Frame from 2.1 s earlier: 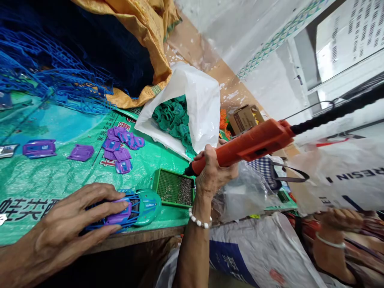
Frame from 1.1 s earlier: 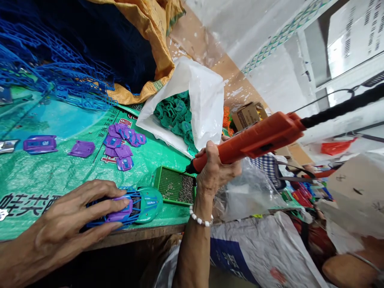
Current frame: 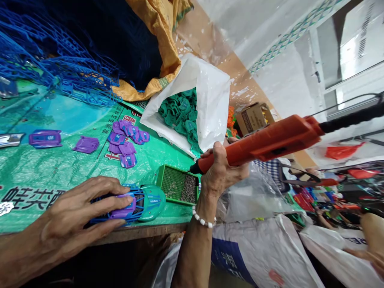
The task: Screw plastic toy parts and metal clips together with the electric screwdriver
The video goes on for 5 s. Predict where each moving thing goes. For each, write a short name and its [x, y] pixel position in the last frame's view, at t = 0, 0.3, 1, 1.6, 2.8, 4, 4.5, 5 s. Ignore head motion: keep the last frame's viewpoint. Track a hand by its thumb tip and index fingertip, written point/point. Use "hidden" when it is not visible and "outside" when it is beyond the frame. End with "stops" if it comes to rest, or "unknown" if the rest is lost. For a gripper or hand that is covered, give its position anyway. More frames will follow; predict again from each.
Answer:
orange electric screwdriver: [258, 146] [264, 146] [299, 181] hidden hidden [232, 58] stops
teal, blue and black toy car: [131, 206] [131, 206] [129, 200] [128, 200] [127, 200] [95, 207] [58, 180] [60, 178]
left hand: [113, 208]/[132, 200] [116, 212]/[133, 200] [123, 207]/[135, 192] [126, 206]/[138, 191] [125, 206]/[137, 194] [89, 219]/[89, 173] [49, 186]/[31, 144] [59, 180]/[31, 144]
right hand: [218, 141]/[230, 140] [220, 140]/[234, 138] [240, 158]/[237, 168] unknown

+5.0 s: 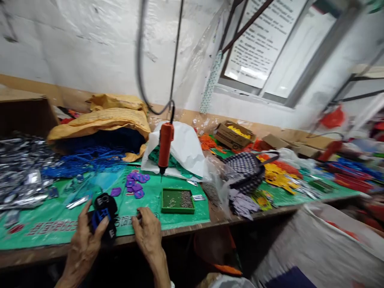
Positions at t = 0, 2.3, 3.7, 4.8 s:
teal, blue and black toy car: [104, 218] [113, 213] [112, 205] [124, 210]
shiny silver clip: [198, 198] [169, 203] [111, 219] [119, 214]
left hand: [105, 214]/[90, 202] [111, 211]/[101, 197] [107, 219]/[108, 198] [121, 217]/[123, 204]
right hand: [134, 217]/[134, 212] [165, 204]/[164, 206] [109, 210]/[118, 208] [120, 208]/[127, 217]

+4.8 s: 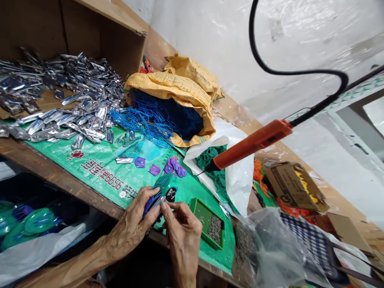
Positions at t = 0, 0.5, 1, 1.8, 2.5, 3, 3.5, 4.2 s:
teal, blue and black toy car: [160, 198] [163, 204] [164, 205] [166, 200] [164, 207] [164, 209] [170, 205] [174, 203]
shiny silver clip: [157, 206] [164, 201] [167, 203] [168, 204] [169, 203] [167, 213] [172, 206] [176, 202]
left hand: [156, 205]/[160, 191] [165, 194]/[166, 194] [166, 196]/[164, 192] [168, 198]/[165, 193] [175, 198]/[168, 194] [172, 210]/[173, 197] [176, 204]/[177, 199] [170, 208]/[177, 199]
right hand: [162, 201]/[161, 210] [168, 209]/[167, 205] [163, 214]/[166, 208] [164, 211]/[163, 212] [169, 216]/[169, 207] [178, 210]/[181, 202] [180, 206]/[181, 203] [182, 206]/[188, 198]

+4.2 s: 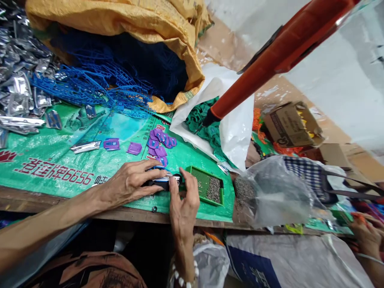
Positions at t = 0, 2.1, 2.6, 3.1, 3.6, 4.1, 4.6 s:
orange electric screwdriver: [279, 54] [279, 54] [279, 54] [279, 54] [244, 76] [297, 141] [284, 151]
shiny silver clip: [166, 178] hidden hidden [158, 178] [158, 173] [168, 175] [168, 178]

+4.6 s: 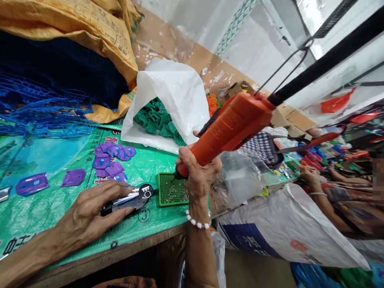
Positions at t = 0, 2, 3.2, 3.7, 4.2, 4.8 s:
orange electric screwdriver: [223, 134] hidden [203, 122] [204, 120] [199, 115] [237, 115]
teal, blue and black toy car: [128, 200] [134, 199] [135, 199] [136, 199] [136, 199] [132, 201]
shiny silver clip: [126, 198] [132, 197] [133, 197] [133, 197] [134, 198] [130, 200]

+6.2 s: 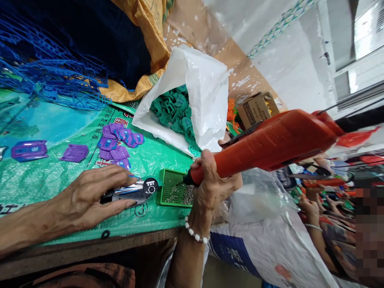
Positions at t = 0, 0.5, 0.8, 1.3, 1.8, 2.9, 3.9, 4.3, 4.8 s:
orange electric screwdriver: [264, 147] [266, 148] [269, 149] [265, 146] [293, 139] hidden hidden hidden [253, 141]
teal, blue and black toy car: [131, 191] [130, 192] [131, 192] [130, 192] [133, 190] [138, 190] [139, 191] [140, 187] [122, 186]
shiny silver clip: [128, 189] [128, 189] [129, 189] [128, 189] [131, 186] [137, 185] [137, 187] [137, 182] [122, 195]
left hand: [131, 193]/[135, 184] [130, 192]/[135, 186] [130, 193]/[135, 184] [130, 192]/[136, 185] [135, 193]/[137, 184] [139, 198]/[138, 184] [141, 198]/[142, 184] [138, 194]/[138, 182] [123, 200]/[138, 176]
right hand: [203, 148]/[222, 141] [202, 149]/[213, 149] [202, 149]/[209, 155] [201, 149]/[219, 142] [230, 131]/[241, 133] [144, 112]/[169, 80] unknown

